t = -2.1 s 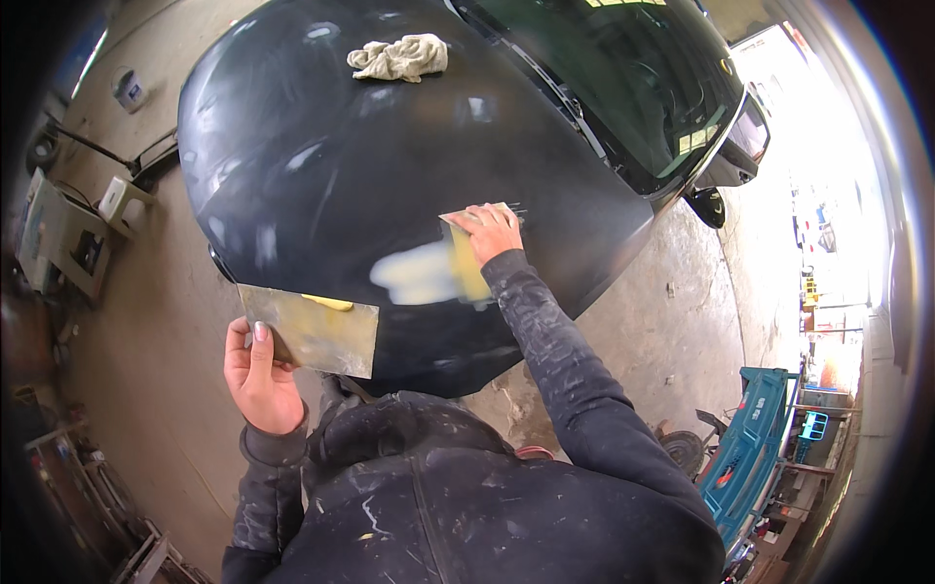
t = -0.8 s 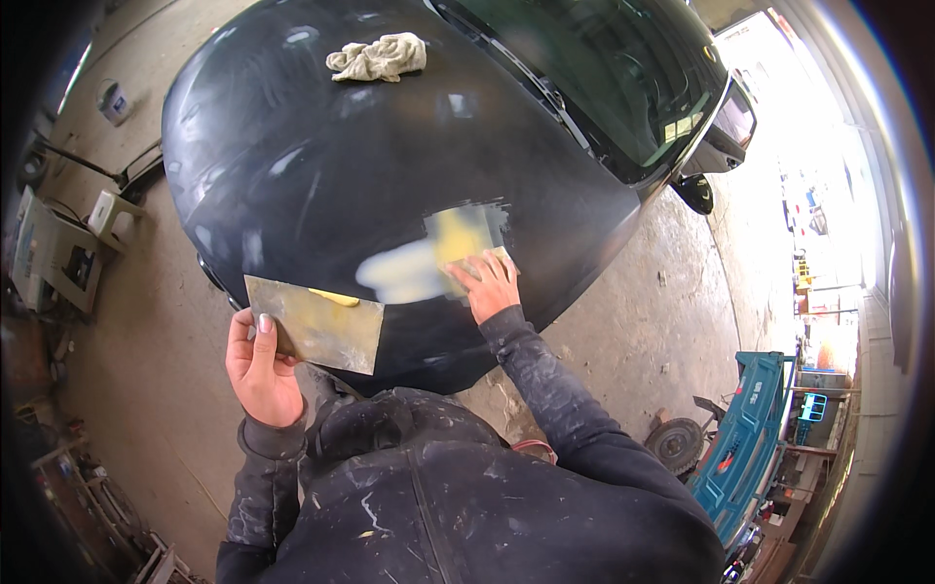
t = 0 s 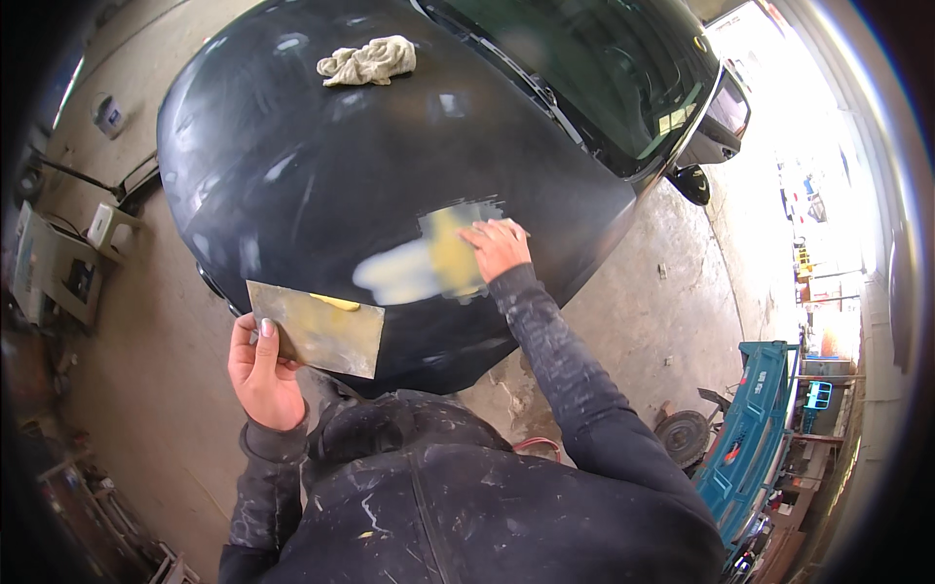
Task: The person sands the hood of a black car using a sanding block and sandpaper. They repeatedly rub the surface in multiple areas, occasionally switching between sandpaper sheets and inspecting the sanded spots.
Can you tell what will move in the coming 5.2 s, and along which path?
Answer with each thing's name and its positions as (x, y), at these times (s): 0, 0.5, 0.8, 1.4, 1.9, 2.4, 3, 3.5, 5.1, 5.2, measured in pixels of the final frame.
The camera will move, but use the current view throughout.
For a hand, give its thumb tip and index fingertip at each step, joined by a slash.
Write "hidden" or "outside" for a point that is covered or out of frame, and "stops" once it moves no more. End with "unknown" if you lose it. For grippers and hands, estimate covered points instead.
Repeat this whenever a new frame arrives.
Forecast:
smaller metal putty spreader: (495, 234) (482, 214) (493, 240) (505, 275) (460, 212) (471, 245) (486, 297) (494, 247) (477, 273) (479, 274)
right hand: (478, 246)/(461, 231) (469, 229)/(454, 215) (477, 257)/(462, 243) (491, 292)/(475, 277) (453, 226)/(434, 211) (463, 262)/(443, 245) (481, 317)/(462, 296) (478, 264)/(462, 248) (472, 290)/(454, 269) (473, 292)/(454, 272)

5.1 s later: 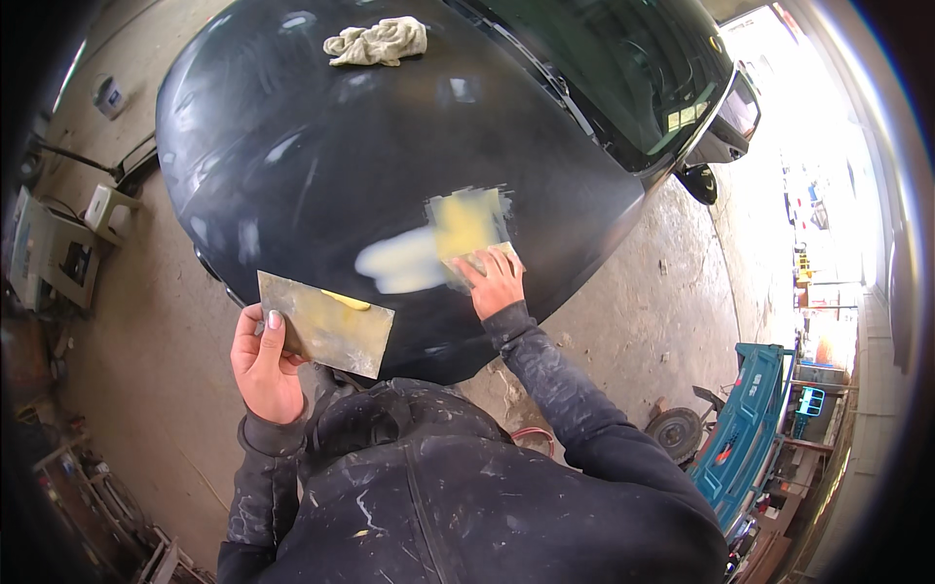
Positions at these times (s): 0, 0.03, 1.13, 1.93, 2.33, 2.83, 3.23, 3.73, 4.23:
wide metal putty plate with yellow filler: (327, 326) (328, 326) (368, 331) (162, 429) (114, 461) (56, 384) hidden hidden hidden
smaller metal putty spreader: (482, 263) (484, 265) (552, 257) (235, 401) (121, 454) (77, 300) (77, 209) hidden hidden
left hand: (269, 314)/(274, 310) (269, 314)/(274, 310) (307, 323)/(308, 312) (124, 410)/(123, 395) (86, 439)/(85, 426) (44, 381)/(47, 367) unknown
right hand: (476, 280)/(458, 259) (477, 283)/(459, 261) (585, 268)/(576, 238) (249, 403)/(236, 375) (109, 437)/(114, 425) (28, 328)/(30, 343) (79, 186)/(79, 187) unknown

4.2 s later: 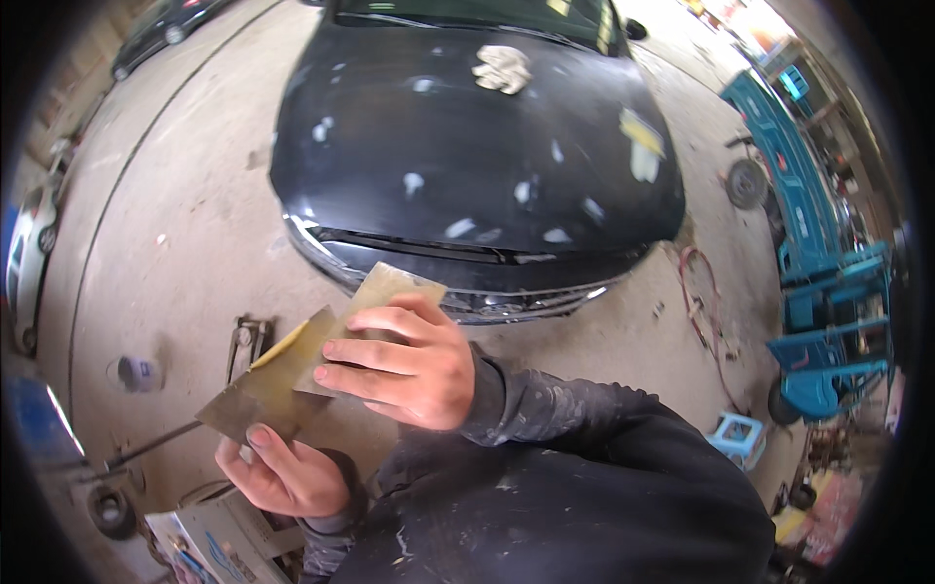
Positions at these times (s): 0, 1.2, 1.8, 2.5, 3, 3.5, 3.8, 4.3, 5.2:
wide metal putty plate with yellow filler: (275, 383) (351, 297) (348, 268) (341, 291) (342, 291) (330, 283) (315, 271) (294, 259) (315, 253)
smaller metal putty spreader: (371, 324) (486, 285) (515, 273) (511, 242) (510, 247) (511, 261) (509, 255) stops
left hand: (242, 439)/(235, 421) (315, 308)/(305, 310) (312, 272)/(302, 273) (303, 297)/(293, 298) (304, 299)/(294, 301) (292, 286)/(285, 285) (277, 272)/(278, 274) (257, 257)/(254, 255) (277, 247)/(273, 246)
right hand: (367, 389)/(334, 373) (492, 288)/(484, 242) (528, 266)/(525, 253) (496, 258)/(481, 243) (496, 263)/(481, 246) (494, 266)/(485, 246) (492, 256)/(486, 236) stops

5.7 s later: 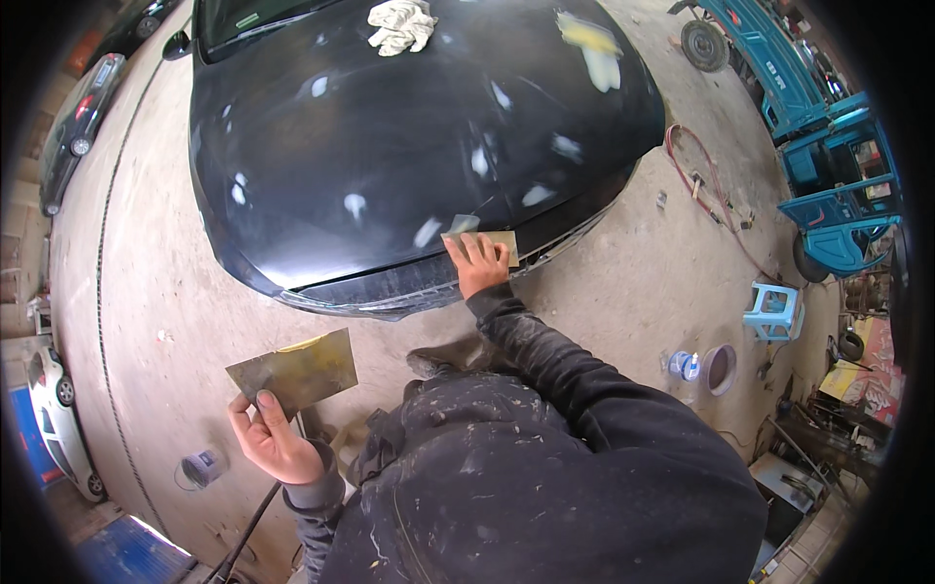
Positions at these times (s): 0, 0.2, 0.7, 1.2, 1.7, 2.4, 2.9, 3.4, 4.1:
wide metal putty plate with yellow filler: (295, 372) (299, 371) (316, 375) (319, 379) (317, 380) (312, 380) stops
smaller metal putty spreader: (481, 248) (480, 265) (476, 231) (486, 246) (481, 225) (486, 232) (484, 228) (487, 266) (497, 218)
left hand: (259, 395)/(257, 386) (263, 394)/(261, 385) (281, 396)/(278, 386) (283, 400)/(290, 395) (283, 402)/(281, 393) (278, 401)/(276, 393) stops
right hand: (463, 256)/(448, 239) (465, 277)/(447, 264) (464, 251)/(442, 239) (475, 261)/(452, 249) (467, 240)/(448, 226) (470, 245)/(452, 228) (468, 238)/(453, 222) (471, 274)/(460, 256) (491, 231)/(483, 212)

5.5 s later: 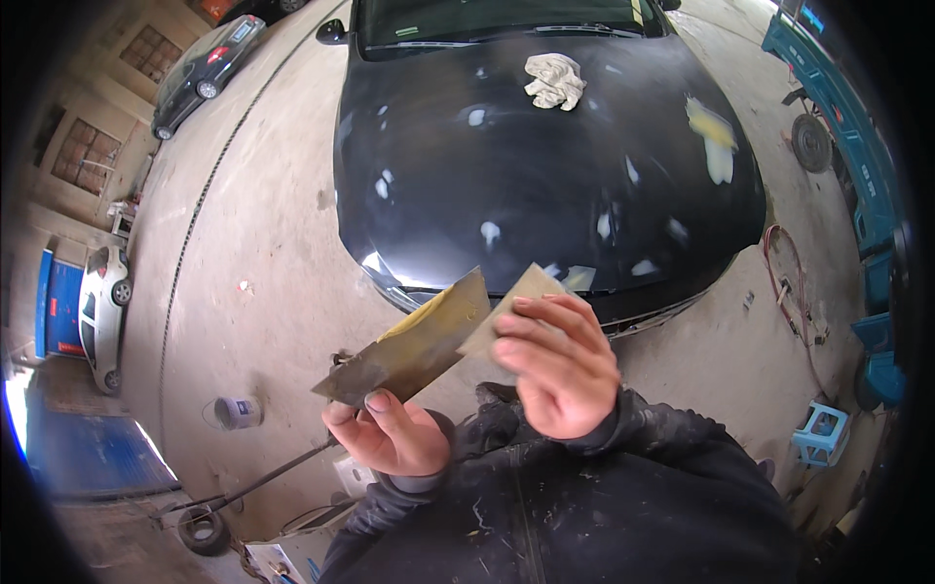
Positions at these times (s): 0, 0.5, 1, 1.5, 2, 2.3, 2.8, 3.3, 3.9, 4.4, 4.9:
wide metal putty plate with yellow filler: (409, 345) (408, 368) (363, 355) (391, 360) (398, 363) (396, 366) (396, 367) (405, 362) stops
smaller metal putty spreader: (517, 314) (489, 317) (600, 298) (592, 280) (589, 296) (592, 306) (593, 278) (588, 295) (597, 281) (592, 310) (591, 279)
left hand: (372, 399)/(353, 385) (390, 407)/(367, 389) (334, 386)/(330, 384) (357, 389)/(351, 384) (366, 389)/(359, 383) (363, 392)/(358, 389) (362, 393)/(359, 390) (371, 383)/(366, 382) stops
right hand: (522, 355)/(503, 337) (468, 376)/(442, 359) (582, 307)/(570, 287) (574, 287)/(565, 270) (573, 304)/(562, 288) (576, 313)/(566, 298) (575, 283)/(565, 267) (571, 302)/(560, 285) (580, 291)/(571, 273) (581, 315)/(569, 300) (576, 287)/(564, 269)

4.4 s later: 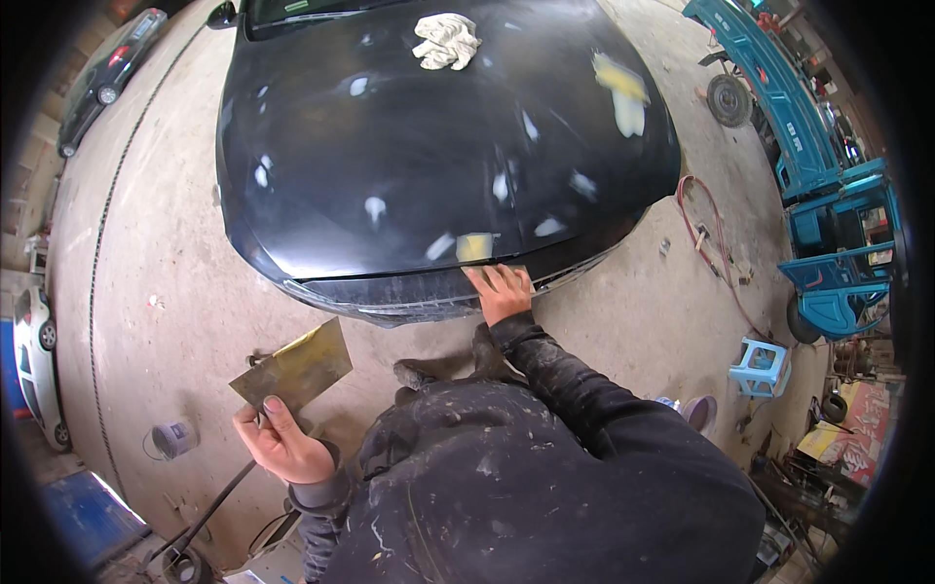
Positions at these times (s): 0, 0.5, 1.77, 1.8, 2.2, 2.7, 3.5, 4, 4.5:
wide metal putty plate with yellow filler: (295, 371) (295, 372) (214, 410) (213, 413) (197, 424) (148, 374) (109, 317) (98, 292) (114, 284)
smaller metal putty spreader: (497, 277) (492, 244) (393, 314) (383, 314) (319, 314) (287, 319) (109, 309) (138, 328) (151, 301)
left hand: (264, 401)/(265, 401) (265, 401)/(266, 400) (202, 433)/(209, 433) (199, 438)/(207, 437) (183, 448)/(188, 448) (129, 394)/(133, 396) (97, 304)/(103, 300) (85, 298)/(88, 293) (102, 298)/(103, 291)
right hand: (485, 284)/(471, 270) (476, 255)/(461, 237) (403, 316)/(400, 303) (390, 316)/(385, 299) (328, 314)/(306, 267) (293, 321)/(280, 280) (107, 325)/(113, 301) (138, 322)/(145, 315) (154, 287)/(162, 289)

